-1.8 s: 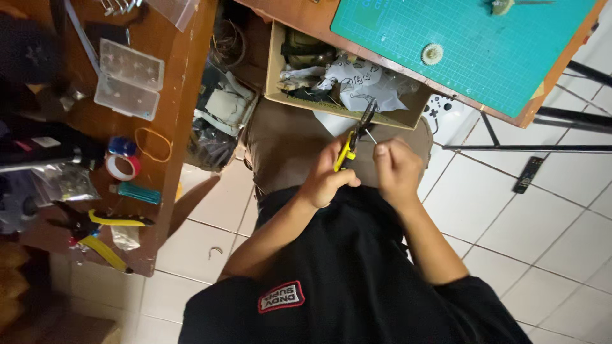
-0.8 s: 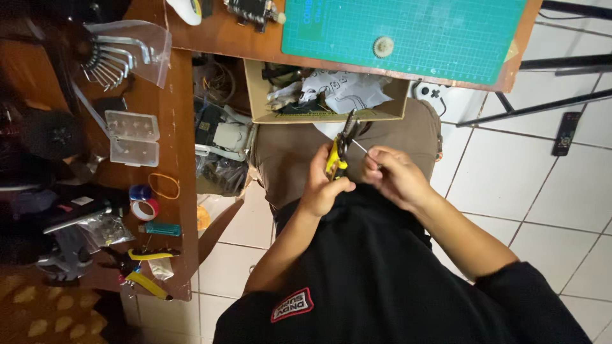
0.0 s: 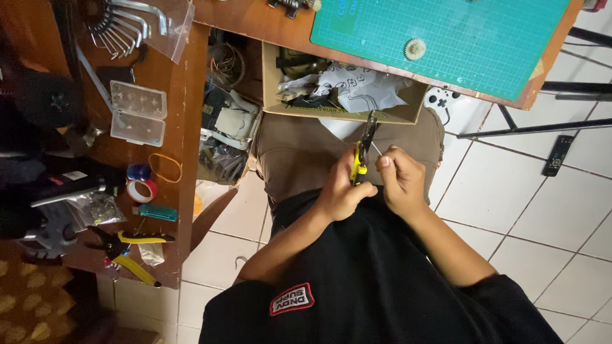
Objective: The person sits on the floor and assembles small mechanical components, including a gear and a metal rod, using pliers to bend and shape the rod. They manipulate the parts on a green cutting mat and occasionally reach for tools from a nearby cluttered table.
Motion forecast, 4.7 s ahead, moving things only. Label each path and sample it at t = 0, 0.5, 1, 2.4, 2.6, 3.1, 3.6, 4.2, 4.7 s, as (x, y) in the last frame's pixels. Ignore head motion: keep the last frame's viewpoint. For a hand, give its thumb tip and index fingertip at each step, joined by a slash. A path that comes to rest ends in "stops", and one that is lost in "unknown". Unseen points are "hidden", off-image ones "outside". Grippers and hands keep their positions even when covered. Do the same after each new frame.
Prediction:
yellow-handled wire stripper pliers: (363, 151) (360, 158) (355, 164) (340, 135) (321, 135) (342, 141) (335, 166) (303, 165) (362, 177)
thin metal rod: (378, 150) (377, 151) (374, 154) (407, 88) (383, 96) (366, 122) (368, 144) (421, 151) (401, 159)
left hand: (373, 187)/(366, 163) (369, 192)/(361, 175) (356, 195)/(358, 173) (345, 157)/(316, 127) (334, 155)/(316, 134) (348, 168)/(336, 147) (340, 200)/(335, 180) (316, 191)/(311, 171) (362, 206)/(360, 184)
right hand: (383, 156)/(381, 167) (388, 155)/(388, 174) (390, 158)/(388, 175) (380, 112)/(398, 115) (382, 112)/(383, 121) (376, 131)/(374, 138) (387, 151)/(387, 163) (438, 164)/(435, 177) (415, 164)/(420, 179)

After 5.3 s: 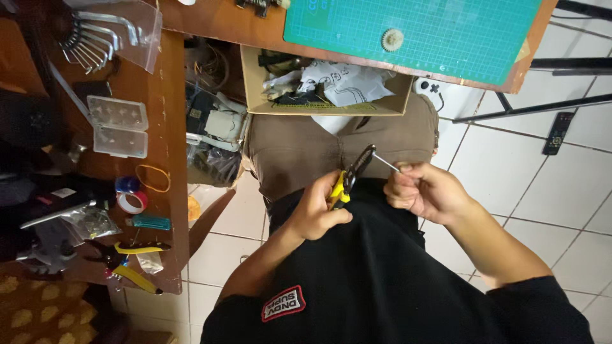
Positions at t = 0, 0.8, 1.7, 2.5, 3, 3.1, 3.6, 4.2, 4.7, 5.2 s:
yellow-handled wire stripper pliers: (347, 179) (354, 169) (333, 165) (373, 185) (382, 192) (382, 192) (384, 197) (385, 200) stops
thin metal rod: (387, 163) (391, 146) (406, 148) (407, 171) (416, 169) (418, 168) (427, 166) (433, 163) (436, 162) (440, 163)
left hand: (348, 215)/(347, 192) (356, 198)/(351, 177) (336, 197)/(328, 160) (369, 224)/(369, 188) (373, 227)/(374, 188) (373, 226)/(372, 191) (374, 230)/(379, 192) (377, 232)/(379, 197) (382, 238)/(379, 208) (379, 235)/(378, 204)
right hand: (399, 164)/(401, 176) (407, 154)/(411, 170) (423, 155)/(426, 172) (414, 169)/(419, 180) (413, 172)/(417, 179) (414, 172)/(417, 178) (415, 173)/(421, 178) (418, 171)/(422, 174) (422, 174)/(429, 173) (427, 174)/(437, 174)

